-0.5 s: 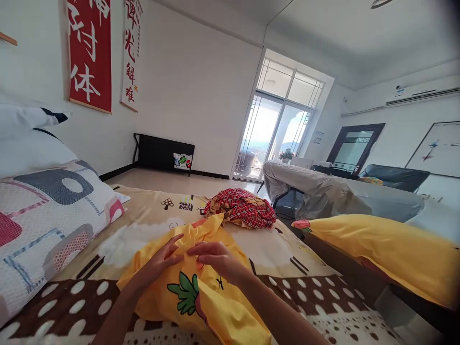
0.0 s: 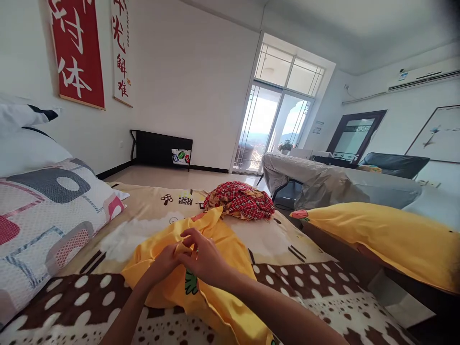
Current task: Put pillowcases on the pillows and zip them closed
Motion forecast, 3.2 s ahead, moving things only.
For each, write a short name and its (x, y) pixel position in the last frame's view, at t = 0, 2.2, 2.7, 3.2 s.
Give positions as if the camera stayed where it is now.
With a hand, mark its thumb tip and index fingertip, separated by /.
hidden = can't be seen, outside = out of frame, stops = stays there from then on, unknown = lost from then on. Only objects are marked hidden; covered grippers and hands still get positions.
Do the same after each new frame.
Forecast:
yellow carrot-print pillowcase: (198, 268) hidden (246, 292) (261, 313)

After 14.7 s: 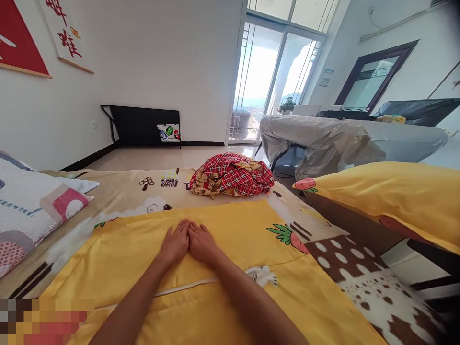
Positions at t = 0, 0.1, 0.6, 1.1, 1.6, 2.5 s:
right hand: (192, 234)/(188, 222) (188, 234)/(185, 222) (256, 215)/(257, 205) (182, 231)/(178, 220) (182, 228)/(181, 218) (200, 223)/(200, 212)

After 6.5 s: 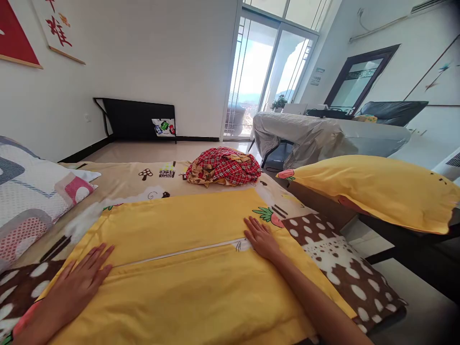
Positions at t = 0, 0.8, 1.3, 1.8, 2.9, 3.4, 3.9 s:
yellow carrot-print pillowcase: (190, 261) (195, 255) (190, 254) (193, 248) (188, 267) stops
left hand: (106, 272)/(114, 254) (140, 268)/(141, 269) (129, 271)/(133, 273) (165, 265)/(175, 264) unknown
right hand: (249, 231)/(247, 219) (247, 244)/(242, 244) (246, 245)/(238, 247) (196, 262)/(190, 259) (276, 248)/(269, 233) (243, 296)/(236, 271) (245, 278)/(239, 272)

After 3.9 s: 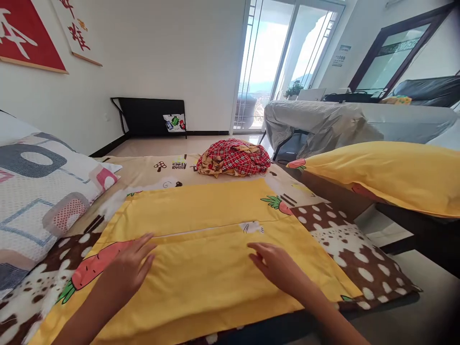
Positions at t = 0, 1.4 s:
yellow carrot-print pillowcase: (201, 246) (210, 232)
left hand: (169, 242)/(173, 234) (203, 206)/(204, 205)
right hand: (251, 254)/(246, 250) (210, 263)/(212, 264)

